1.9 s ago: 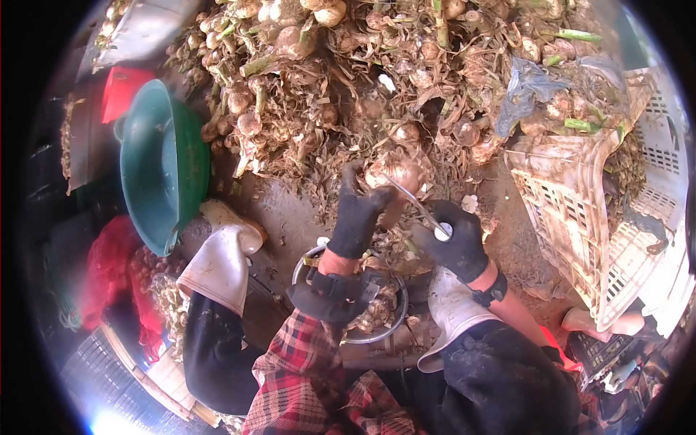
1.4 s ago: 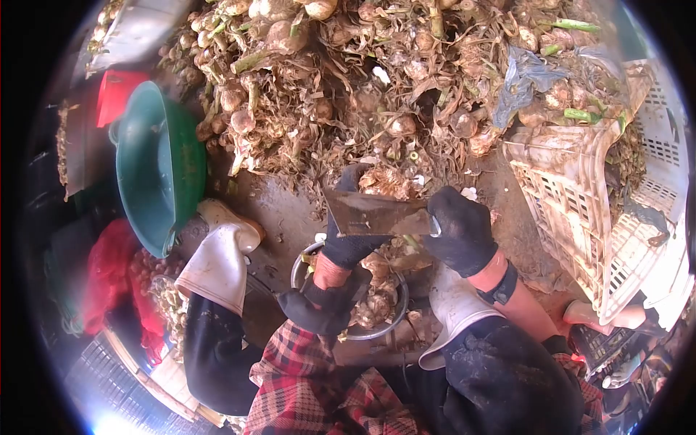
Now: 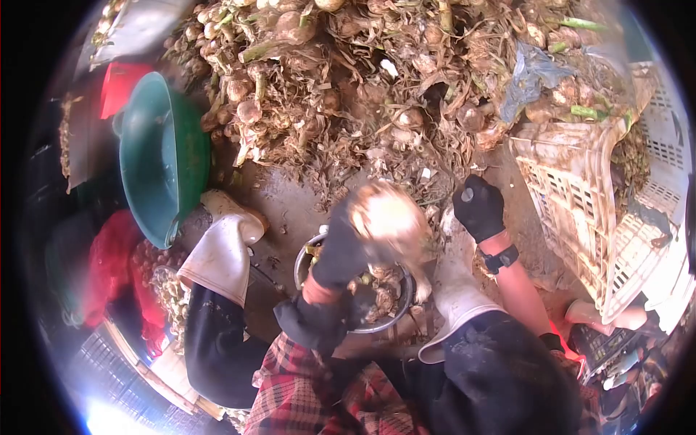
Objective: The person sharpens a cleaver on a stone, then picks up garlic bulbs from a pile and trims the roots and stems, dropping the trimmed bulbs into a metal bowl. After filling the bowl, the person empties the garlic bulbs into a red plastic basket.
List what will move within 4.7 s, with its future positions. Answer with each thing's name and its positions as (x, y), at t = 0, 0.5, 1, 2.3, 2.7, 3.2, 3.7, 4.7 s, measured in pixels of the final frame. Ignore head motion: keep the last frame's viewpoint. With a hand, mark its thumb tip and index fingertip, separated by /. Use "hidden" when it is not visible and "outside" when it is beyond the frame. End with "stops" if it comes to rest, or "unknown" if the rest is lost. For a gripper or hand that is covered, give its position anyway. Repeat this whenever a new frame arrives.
metal cleaver: hidden (448, 155) (456, 126) (386, 215) (444, 149) (437, 122) (427, 93) (407, 172)
large garlic bulb with stem: (386, 217) (370, 185) (395, 231) (392, 189) (380, 185) (382, 224) hidden hidden
brownish garlic bulb: (408, 122) (408, 122) (408, 122) (408, 122) (408, 122) (408, 122) (409, 129) (409, 216)
left hand: (401, 245)/(386, 189) (351, 195)/(370, 163) (396, 254)/(394, 205) (401, 220)/(402, 198) (403, 214)/(372, 165) (387, 248)/(394, 203) (395, 216)/(375, 164) (418, 237)/(409, 190)
right hand: (456, 193)/(462, 191) (431, 178)/(439, 184) (460, 150)/(474, 147) (432, 220)/(435, 204) (452, 187)/(458, 189) (422, 184)/(431, 185) (406, 141)/(420, 133) (443, 197)/(450, 189)

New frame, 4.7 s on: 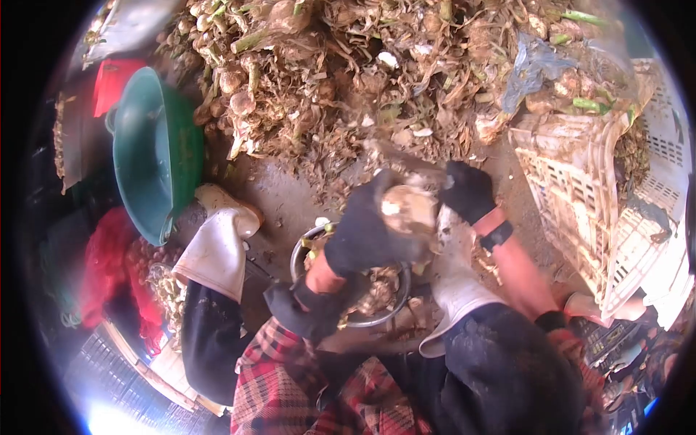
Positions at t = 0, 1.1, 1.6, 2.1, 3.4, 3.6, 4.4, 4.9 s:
metal cleaver: (405, 163) (468, 100) (483, 135) (447, 139) (445, 172) (416, 189) (453, 174) hidden
small garlic bulb: (489, 126) hidden (449, 181) (386, 171) (409, 184) (405, 202) (387, 266) (373, 254)
left hand: (417, 230)/(408, 181) (391, 290)/(397, 269) (410, 278)/(420, 247) (412, 186)/(386, 143) (435, 209)/(423, 166) (431, 210)/(429, 171) (388, 287)/(398, 256) (429, 276)/(425, 272)
right hand: (441, 188)/(449, 181) (474, 131)/(492, 133) (462, 174)/(457, 169) (443, 188)/(456, 183) (465, 201)/(473, 198) (447, 209)/(458, 202) (456, 203)/(464, 207) (438, 209)/(449, 204)

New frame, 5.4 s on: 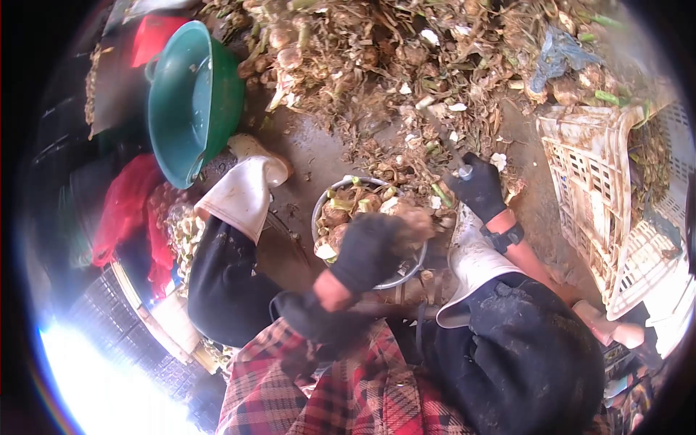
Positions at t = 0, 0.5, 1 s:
left hand: (401, 245)/(407, 229) (319, 227)/(313, 211) (317, 235)/(315, 221)
right hand: (447, 176)/(459, 170) (444, 171)/(450, 162) (418, 193)/(425, 179)

